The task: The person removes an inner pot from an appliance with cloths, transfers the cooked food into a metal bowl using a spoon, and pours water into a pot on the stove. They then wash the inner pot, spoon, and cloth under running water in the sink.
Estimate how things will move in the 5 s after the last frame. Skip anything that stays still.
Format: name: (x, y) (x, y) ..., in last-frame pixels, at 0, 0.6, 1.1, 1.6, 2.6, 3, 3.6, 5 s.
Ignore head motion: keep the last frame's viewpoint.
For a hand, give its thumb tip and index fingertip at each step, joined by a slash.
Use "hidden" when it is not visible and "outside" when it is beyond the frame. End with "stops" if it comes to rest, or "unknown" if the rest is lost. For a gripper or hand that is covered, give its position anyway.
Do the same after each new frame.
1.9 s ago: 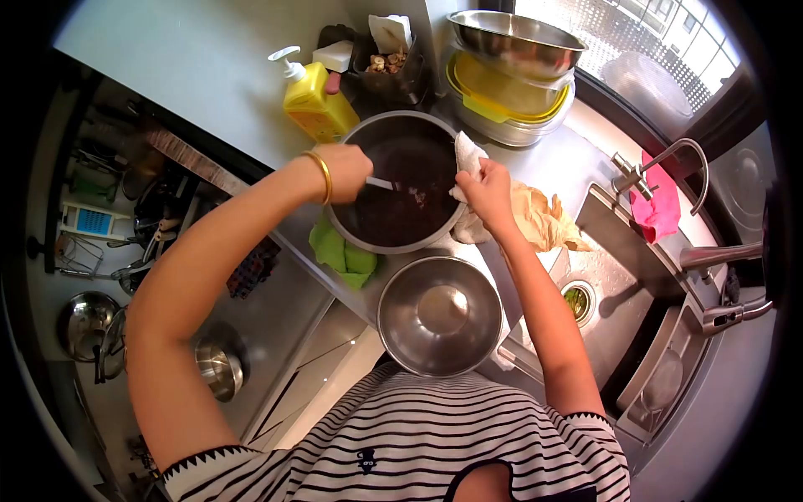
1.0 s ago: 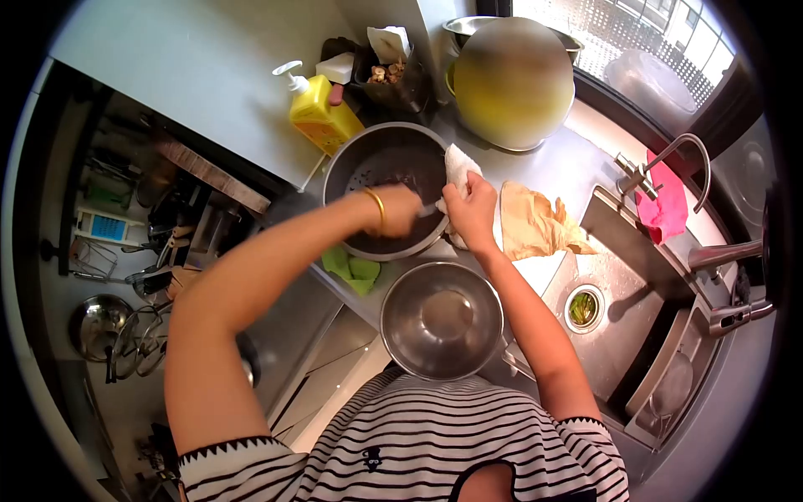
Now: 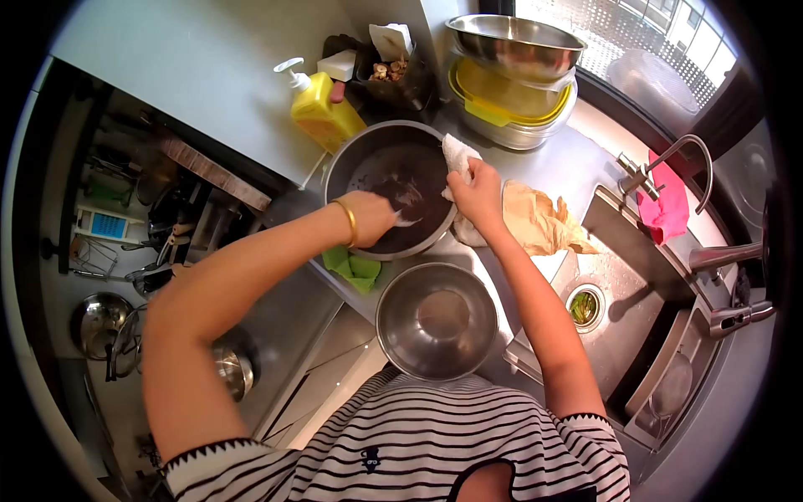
white rice spoon: (401, 220) (363, 199) (399, 204) (382, 197) (387, 199) (347, 216) (406, 303) (393, 154)
off-white cloth: (458, 166) (458, 166) (458, 176) (472, 201) (467, 184) (477, 177) (478, 198) (455, 157)
left hand: (375, 226)/(373, 223) (346, 195)/(344, 192) (395, 211)/(393, 204) (376, 208)/(378, 194) (381, 209)/(384, 194) (340, 226)/(344, 208) (376, 319)/(387, 308) (368, 169)/(366, 168)
right hand: (451, 175)/(465, 181) (452, 179)/(469, 187) (452, 184)/(461, 188) (478, 166)/(461, 171) (457, 159)/(455, 169) (468, 161)/(466, 171) (474, 166)/(473, 182) (444, 170)/(460, 175)

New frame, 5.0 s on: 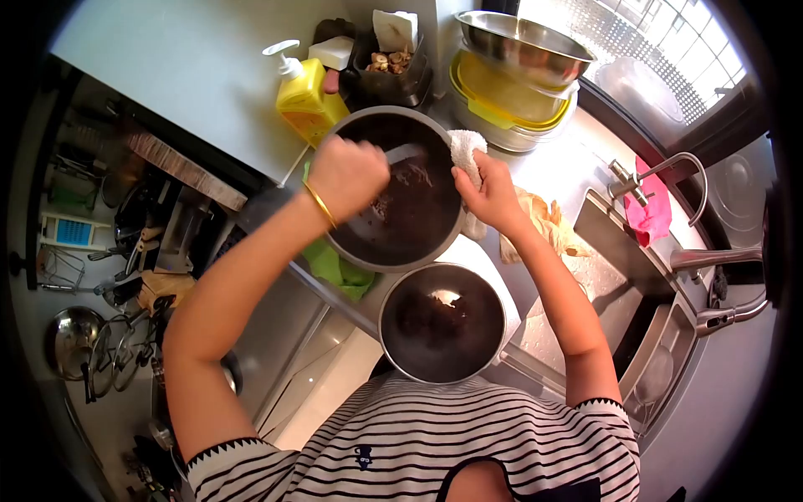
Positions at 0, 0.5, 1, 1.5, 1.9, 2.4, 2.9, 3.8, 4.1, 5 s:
gray inner cooker pot: (388, 188) (389, 165) (400, 170) (393, 170) (392, 175) (383, 167) (382, 164) (422, 181) (422, 182) (413, 190)
white rice spoon: (398, 154) (390, 168) (384, 128) (409, 164) (415, 164) (389, 193) (407, 183) (394, 299) (416, 312) (402, 187)
off-white cloth: (467, 161) (469, 150) (480, 156) (475, 157) (478, 161) (463, 157) (463, 150) (509, 200) (511, 190) (496, 192)
left hand: (370, 170)/(367, 169) (368, 179)/(364, 177) (367, 159)/(361, 160) (380, 169)/(374, 174) (386, 177)/(382, 175) (376, 216)/(372, 206) (406, 200)/(406, 189) (377, 321)/(385, 299) (371, 333)/(385, 319) (371, 204)/(371, 196)
right hand: (454, 175)/(470, 180) (455, 170)/(468, 169) (466, 171)/(479, 170) (466, 173)/(473, 171) (466, 177)/(472, 175) (448, 172)/(462, 178) (448, 170)/(460, 171) (496, 197)/(501, 201) (497, 199)/(501, 202) (482, 204)/(496, 210)

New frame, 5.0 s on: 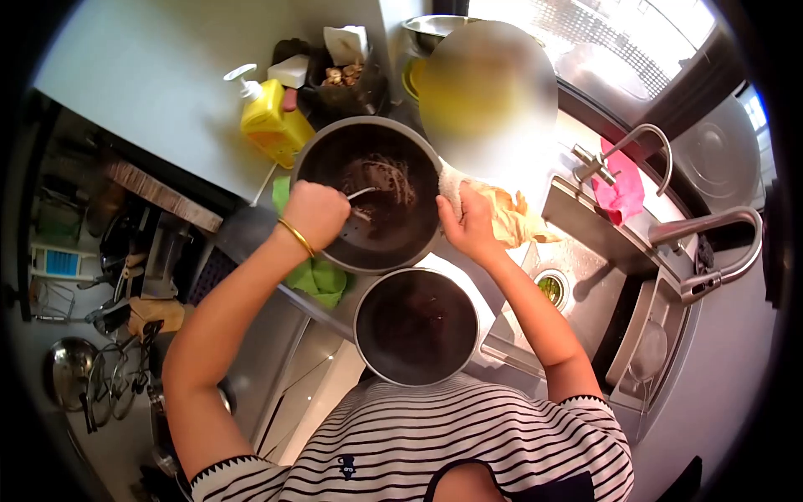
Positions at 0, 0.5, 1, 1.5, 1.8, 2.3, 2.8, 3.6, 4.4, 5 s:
gray inner cooker pot: (370, 195) (349, 191) (373, 180) (374, 187) (371, 187) (366, 193) (362, 196) (363, 190) stops
white rice spoon: (361, 193) (390, 213) (360, 203) (378, 327) (381, 323) (382, 172) (367, 210) (356, 224) (385, 328) (386, 332)
off-white cloth: (450, 187) (429, 179) (458, 174) (459, 180) (458, 181) (453, 182) (449, 180) (450, 179) (463, 229) (463, 229)
left hand: (333, 212)/(333, 205) (376, 251)/(373, 249) (348, 228)/(361, 224) (344, 355)/(357, 339) (343, 353)/(349, 336) (358, 189)/(360, 185) (346, 227)/(349, 220) (333, 249)/(346, 236) (357, 360)/(360, 346) (353, 355)/(357, 345)
right hand: (438, 200)/(453, 204) (414, 196)/(428, 200) (447, 183)/(452, 192) (448, 192)/(453, 199) (445, 192)/(451, 199) (441, 197)/(450, 200) (437, 201)/(447, 201) (439, 182)/(443, 185) (471, 315)/(474, 311) (476, 303)/(475, 289)

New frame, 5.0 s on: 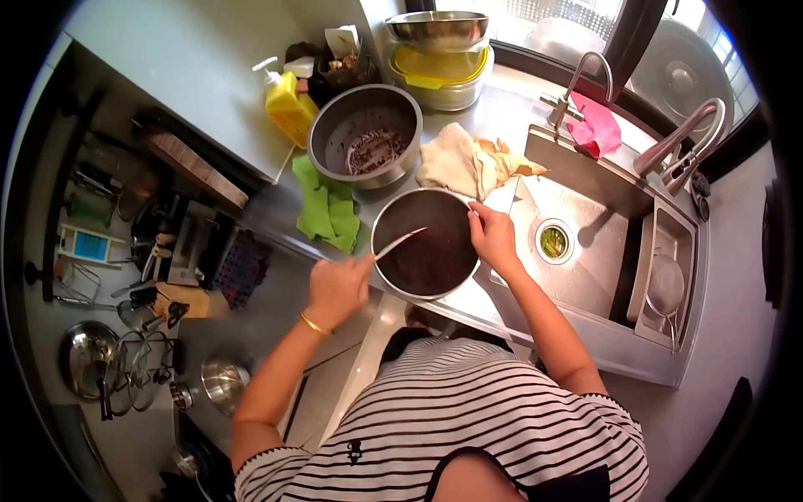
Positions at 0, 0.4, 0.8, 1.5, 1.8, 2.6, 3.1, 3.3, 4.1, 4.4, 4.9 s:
gray inner cooker pot: (365, 137) (365, 137) (365, 137) (365, 137) (359, 137) (515, 115) (600, 242) stops
white rice spoon: (395, 243) (396, 238) (392, 242) (357, 164) (590, 253) stops
off-white cloth: (449, 161) (449, 161) (449, 161) (448, 161) (417, 142) (585, 158) (605, 272) (598, 281) (593, 304) stops
steel gooseneck faucet: (698, 125) (698, 125) (698, 125) (698, 125) (698, 125) (698, 125) (698, 125) (698, 125) (686, 148) stops
left hand: (367, 270)/(370, 258) (367, 258)/(369, 247) (367, 268)/(370, 257) (328, 171)/(317, 151) (309, 205)/(304, 189) (313, 210)/(315, 196) (482, 210)/(484, 191) (535, 212)/(537, 192) (689, 200)/(688, 175) (665, 216)/(673, 180) (665, 320)/(674, 316)
right hand: (472, 215)/(470, 206) (470, 214)/(468, 205) (468, 217)/(466, 208) (471, 160)/(474, 168) (409, 125)/(420, 128) (578, 141)/(575, 144) (610, 265)/(613, 268) (604, 274)/(605, 276) (674, 182)/(672, 168) (680, 254)/(689, 238) (684, 315)/(684, 317)

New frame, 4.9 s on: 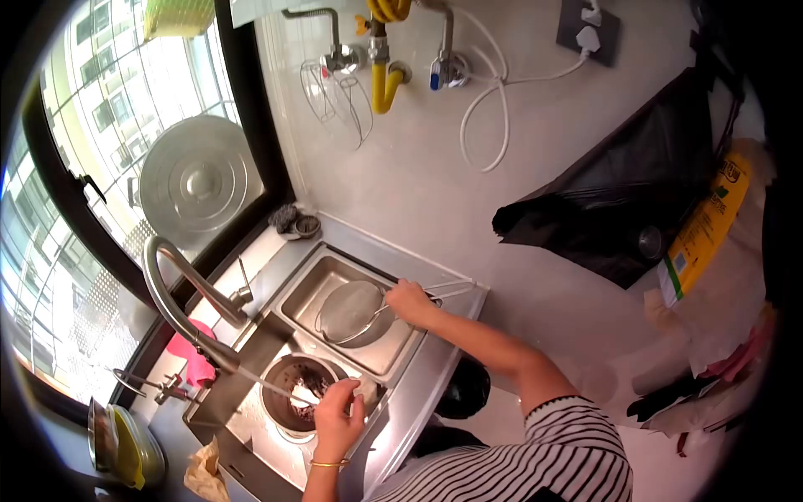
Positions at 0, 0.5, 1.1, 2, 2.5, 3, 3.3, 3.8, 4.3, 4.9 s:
wire mesh strainer: (355, 314) (357, 266) (428, 225) hidden hidden hidden (451, 238) stops
left hand: (358, 399)/(356, 386) (364, 403)/(362, 393) (352, 420)/(349, 412) outside unknown
right hand: (396, 301)/(399, 299) (368, 194)/(373, 189) (430, 168)/(432, 164) outside unknown

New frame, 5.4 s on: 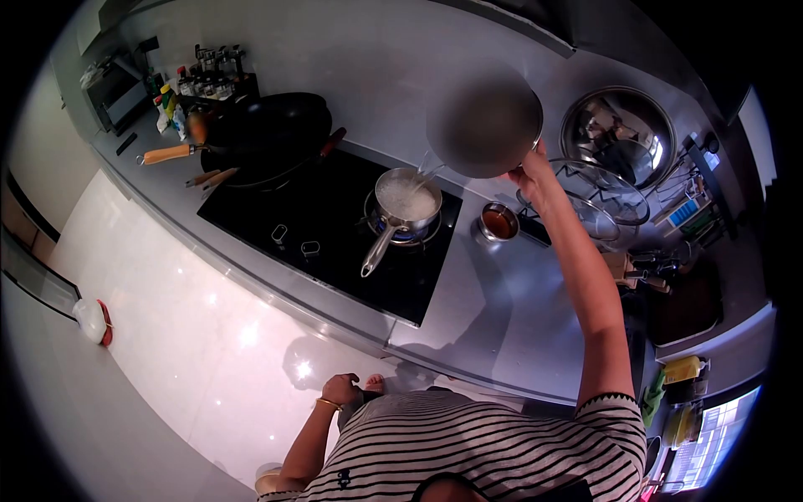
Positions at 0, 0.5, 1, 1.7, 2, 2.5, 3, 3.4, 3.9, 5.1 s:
shiny steel mixing bowl: (487, 125) (494, 117) (496, 229) (555, 321) (555, 321) (555, 321) (555, 321) (555, 321) (555, 321) hidden
left hand: (357, 389)/(357, 381) (358, 390)/(356, 384) (369, 392)/(368, 387) (423, 411)/(424, 407) (517, 464)/(517, 462) (578, 500)/(576, 498) outside outside outside outside
right hand: (510, 138)/(526, 133) (510, 132)/(532, 132) (510, 259)/(493, 261) (561, 377)/(557, 372) outside outside outside outside outside outside

